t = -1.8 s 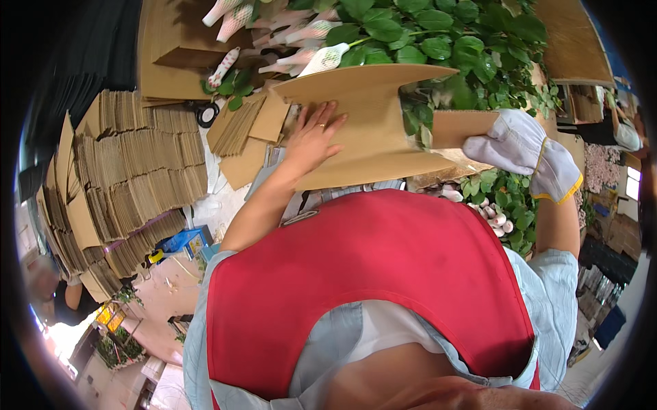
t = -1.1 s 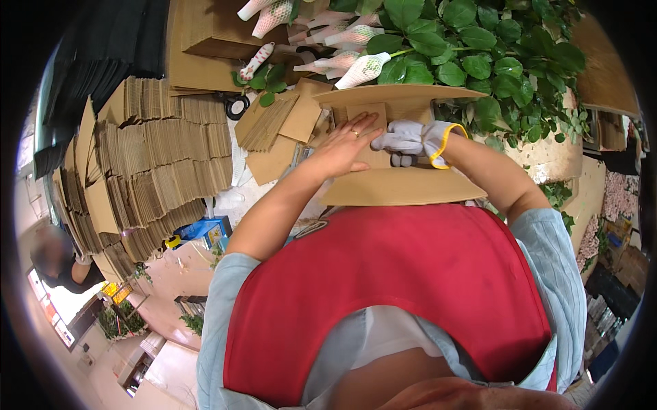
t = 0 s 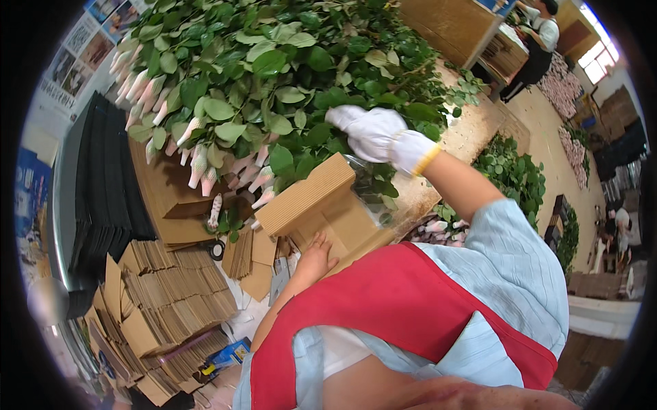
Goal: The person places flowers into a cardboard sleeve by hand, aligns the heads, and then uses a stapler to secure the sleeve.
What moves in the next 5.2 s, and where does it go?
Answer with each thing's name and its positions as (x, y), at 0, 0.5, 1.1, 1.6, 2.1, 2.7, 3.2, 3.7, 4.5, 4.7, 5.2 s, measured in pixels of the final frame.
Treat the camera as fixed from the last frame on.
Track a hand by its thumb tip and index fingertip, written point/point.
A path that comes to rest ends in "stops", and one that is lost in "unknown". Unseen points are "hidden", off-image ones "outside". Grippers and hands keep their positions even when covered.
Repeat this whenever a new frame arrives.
small cardboard insert: (320, 234) hidden hidden (302, 240) hidden hidden hidden hidden hidden hidden hidden
pink rose with leafy stem: hidden (378, 204) (368, 235) (371, 231) (375, 228) (371, 229) (368, 233) (366, 232) (368, 233) (363, 235) (370, 235)
pink rose with leafy stem: hidden (386, 143) (370, 212) (363, 226) stops
pink rose with leafy stem: hidden hidden hidden hidden (323, 123) (366, 119) (365, 207) (354, 219) stops
pink rose with leafy stem: hidden hidden hidden hidden hidden hidden hidden hidden hidden (349, 92) (370, 208)
left hand: (335, 260)/(328, 243) (321, 240)/(326, 232) (320, 261)/(322, 245) (324, 264)/(325, 253) (333, 265)/(337, 255) (330, 265)/(330, 246) (331, 262)/(325, 243) (328, 252)/(328, 239) (328, 254)/(317, 230) (325, 252)/(311, 228) (329, 253)/(322, 233)
right hand: (353, 135)/(340, 129) (416, 169)/(404, 152) (399, 193)/(395, 190) (387, 208)/(383, 205) (358, 117)/(350, 107) (396, 116)/(392, 94) (389, 199)/(387, 194) (397, 139)/(382, 129) (367, 129)/(362, 127) (391, 85)/(385, 76) (386, 193)/(371, 183)

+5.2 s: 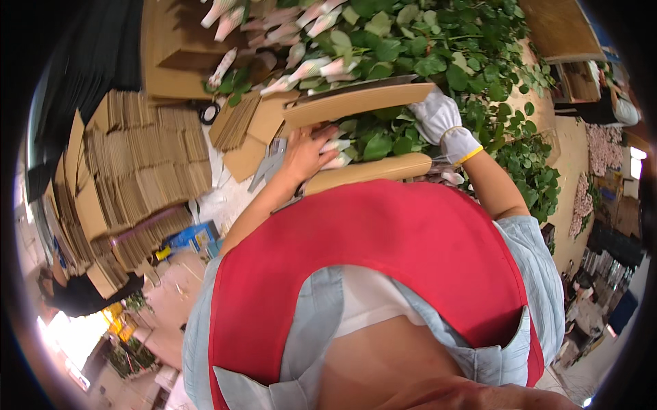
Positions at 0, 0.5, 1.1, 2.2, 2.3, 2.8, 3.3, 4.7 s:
pink rose with leafy stem: (395, 123) hidden hidden (340, 111) (340, 111) (340, 111) (340, 111) (375, 118)
pink rose with leafy stem: hidden hidden (420, 7) (387, 132) (387, 133) (385, 137) (386, 141) hidden
left hand: (333, 153)/(333, 129) (323, 141)/(326, 120) (329, 135)/(327, 111) (337, 139)/(328, 119) (333, 132)/(323, 125) (270, 187)/(255, 180) (309, 177)/(294, 161) (340, 165)/(342, 150)
right hand: (420, 116)/(408, 98) (433, 31)/(430, 28) (460, 12)/(460, 8) (370, 148)/(370, 135) (371, 147)/(370, 134) (369, 147)/(369, 134) (369, 147)/(371, 134) (352, 131)/(355, 122)

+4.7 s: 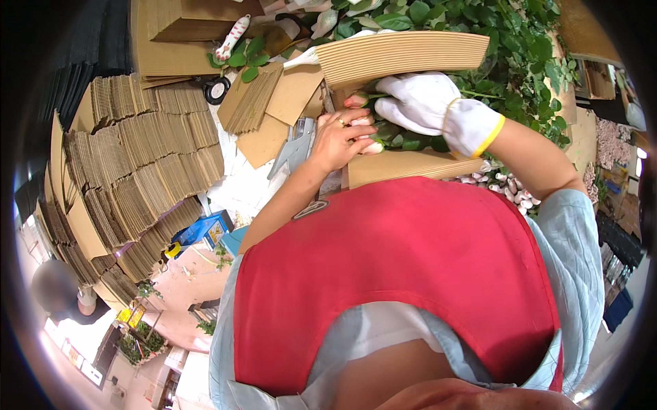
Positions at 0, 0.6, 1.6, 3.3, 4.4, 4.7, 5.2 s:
pink rose with leafy stem: (411, 97) outside (414, 97) hidden (400, 92) hidden hidden
long corrugated cardboard sheet: hidden hidden hidden outside hidden (415, 18) (401, 16)
left hand: (370, 147)/(372, 130) (361, 126)/(360, 109) (365, 123)/(365, 102) (370, 124)/(370, 104) (320, 132)/(349, 134) (367, 105)/(367, 116) (386, 147)/(377, 94)
right hand: (387, 111)/(390, 101) outside (384, 91)/(378, 81) (168, 15)/outside unknown

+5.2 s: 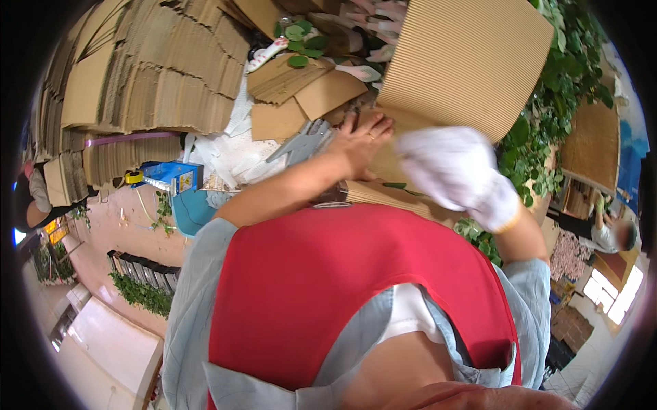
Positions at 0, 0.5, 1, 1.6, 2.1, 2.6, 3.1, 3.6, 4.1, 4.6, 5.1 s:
long corrugated cardboard sheet: (457, 82) (435, 88) (444, 84) (422, 88) (433, 98) stops
small cardboard insert: hidden hidden (327, 35) (390, 157) (389, 158) (410, 160) (410, 160) (410, 160) (410, 160) (410, 160) hidden
pink rose with leafy stem: hidden hidden hidden hidden hidden (530, 61) (510, 168) (420, 180) (437, 166) (423, 177) (415, 179)
pink rose with leafy stem: hidden hidden hidden hidden hidden hidden hidden hidden (543, 193) (409, 181) (402, 181)
left hand: (374, 180)/(389, 133) (380, 180)/(398, 134) (374, 171)/(390, 134) (366, 169)/(381, 134) (363, 170)/(375, 148) (357, 170)/(366, 158) (363, 142)/(367, 147) (351, 169)/(364, 155) (369, 130)/(373, 122) (351, 172)/(364, 157) (351, 169)/(365, 140)
right hand: (416, 161)/(405, 150) (279, 70)/(280, 51) (344, 61)/(357, 36) (393, 152)/(394, 154) (387, 150)/(400, 157) (430, 129)/(431, 112) (511, 190)/(517, 176) (477, 119)/(474, 115) (553, 221)/(558, 207) (486, 132)/(486, 120) (582, 204)/(588, 196)

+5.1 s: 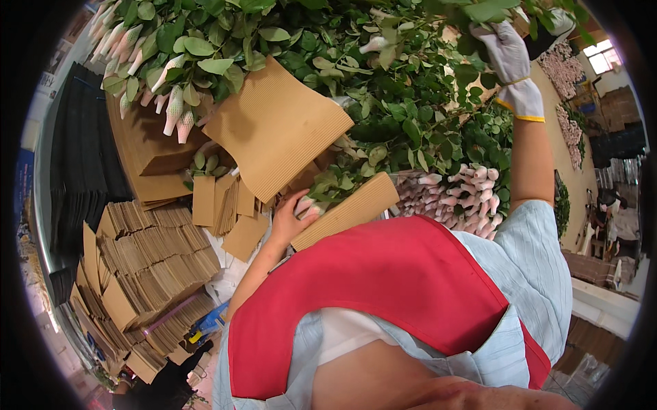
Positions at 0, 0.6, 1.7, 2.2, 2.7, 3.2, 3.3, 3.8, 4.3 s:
long corrugated cardboard sheet: (282, 133) (282, 133) (282, 133) (282, 133) (282, 133) (282, 129) (289, 122) (281, 130) (281, 130)
pink rose with leafy stem: (354, 188) (356, 184) hidden hidden (342, 181) stops
pink rose with leafy stem: (472, 26) (442, 40) (363, 144) (358, 136) (351, 152) (335, 168) stops
pink rose with leafy stem: hidden hidden hidden hidden hidden hidden hidden (415, 59) (369, 126)
white mesh bud sleeve: hidden hidden hidden hidden hidden hidden hidden (366, 90) (284, 174)
left hand: (317, 217)/(306, 190) (316, 209)/(309, 185) (323, 210)/(311, 189) (324, 203)/(313, 185) (316, 197)/(305, 175) (308, 193)/(306, 185) (310, 192)/(309, 184) (312, 208)/(299, 187) (305, 193)/(302, 182)
right hand: (478, 27)/(473, 16) (452, 16)/(452, 14) (370, 140)/(366, 131) (376, 141)/(359, 126) (364, 147)/(351, 136) (322, 155)/(305, 137) (308, 123)/(298, 121) (408, 54)/(422, 52) (383, 115)/(378, 88)

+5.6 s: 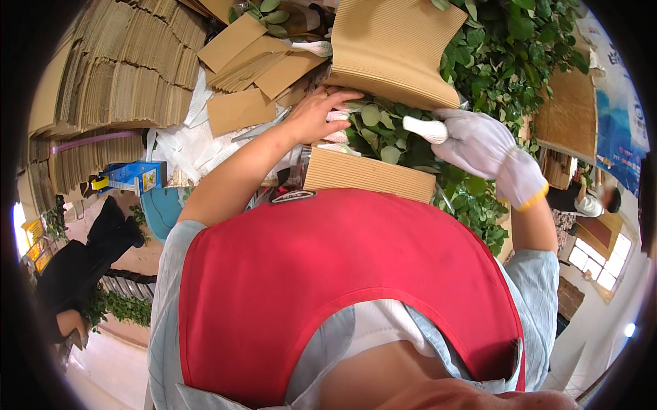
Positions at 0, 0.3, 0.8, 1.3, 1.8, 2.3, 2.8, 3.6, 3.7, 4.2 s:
pink rose with leafy stem: (472, 149) (406, 140) (397, 143) (394, 145) (390, 149) (390, 148) (390, 143) hidden hidden hidden
pink rose with leafy stem: hidden (369, 103) (369, 103) (369, 103) (369, 103) (369, 103) (369, 103) (385, 114) (382, 121) (476, 39)
bunch of white mesh bud sleeves: (339, 118) (339, 118) (341, 117) (253, 112) hidden hidden hidden hidden hidden hidden
white mesh bud sleeve: hidden (334, 149) (334, 149) (334, 149) (263, 122) hidden hidden hidden hidden hidden
white mesh bud sleeve: (426, 129) (355, 129) (353, 141) (353, 141) (353, 141) (252, 107) (255, 116) stops
left hand: (346, 125)/(359, 94) (346, 126)/(351, 93) (339, 106)/(327, 100) (246, 100)/(237, 96) (259, 130)/(251, 126) (314, 131)/(321, 110) (338, 148)/(347, 120) (334, 151)/(342, 123) (332, 149)/(340, 122) (338, 135)/(351, 116)
right hand: (440, 139)/(441, 130) (383, 137)/(375, 125) (367, 152)/(363, 129) (364, 150)/(357, 128) (363, 147)/(354, 128) (365, 149)/(356, 126) (372, 150)/(378, 141) (369, 128)/(375, 129) (358, 106)/(368, 108) (468, 24)/(469, 27)

